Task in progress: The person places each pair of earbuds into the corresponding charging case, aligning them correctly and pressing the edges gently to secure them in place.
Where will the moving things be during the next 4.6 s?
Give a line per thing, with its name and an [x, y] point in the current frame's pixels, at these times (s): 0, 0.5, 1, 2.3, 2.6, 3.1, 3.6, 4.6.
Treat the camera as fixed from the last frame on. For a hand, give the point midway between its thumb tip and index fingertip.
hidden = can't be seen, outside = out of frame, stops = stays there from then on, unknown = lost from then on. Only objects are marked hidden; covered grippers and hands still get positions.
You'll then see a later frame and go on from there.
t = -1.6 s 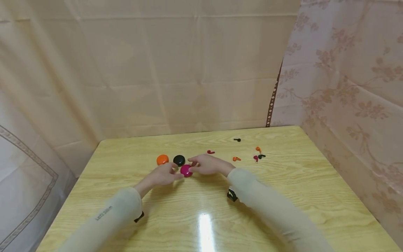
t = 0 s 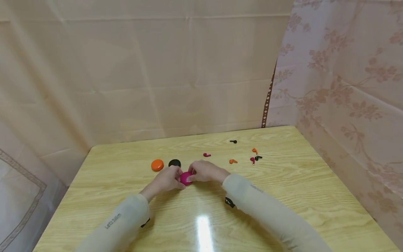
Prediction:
magenta charging case: [186, 178] [186, 177] [201, 166] [205, 162] [205, 159] [207, 158] [205, 163] [204, 162]
left hand: [185, 183] [186, 180] [200, 168] [207, 168] [207, 163] [208, 163] [208, 168] [206, 167]
right hand: [189, 177] [189, 176] [204, 166] [210, 161] [210, 159] [210, 158] [207, 161] [206, 160]

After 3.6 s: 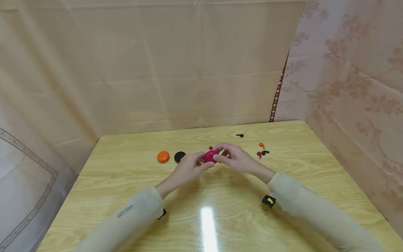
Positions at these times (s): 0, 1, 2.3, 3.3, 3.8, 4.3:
right hand: [213, 155] [212, 154] [212, 154] [215, 151] [215, 151] [235, 146]

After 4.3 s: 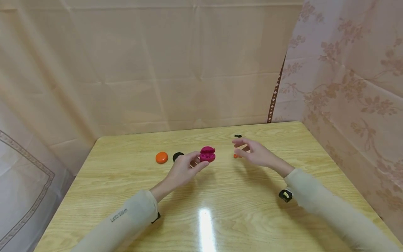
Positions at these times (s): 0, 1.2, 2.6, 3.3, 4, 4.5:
right hand: [233, 147] [257, 155] [259, 160] stops

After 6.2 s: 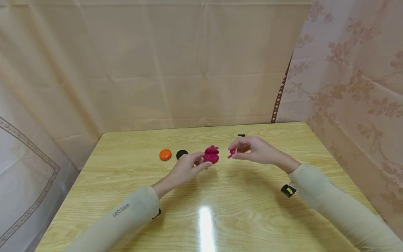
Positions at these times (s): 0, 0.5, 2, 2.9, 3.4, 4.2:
magenta earbud: [232, 153] [227, 151] [222, 151] stops
right hand: [231, 154] [227, 153] [222, 153] stops

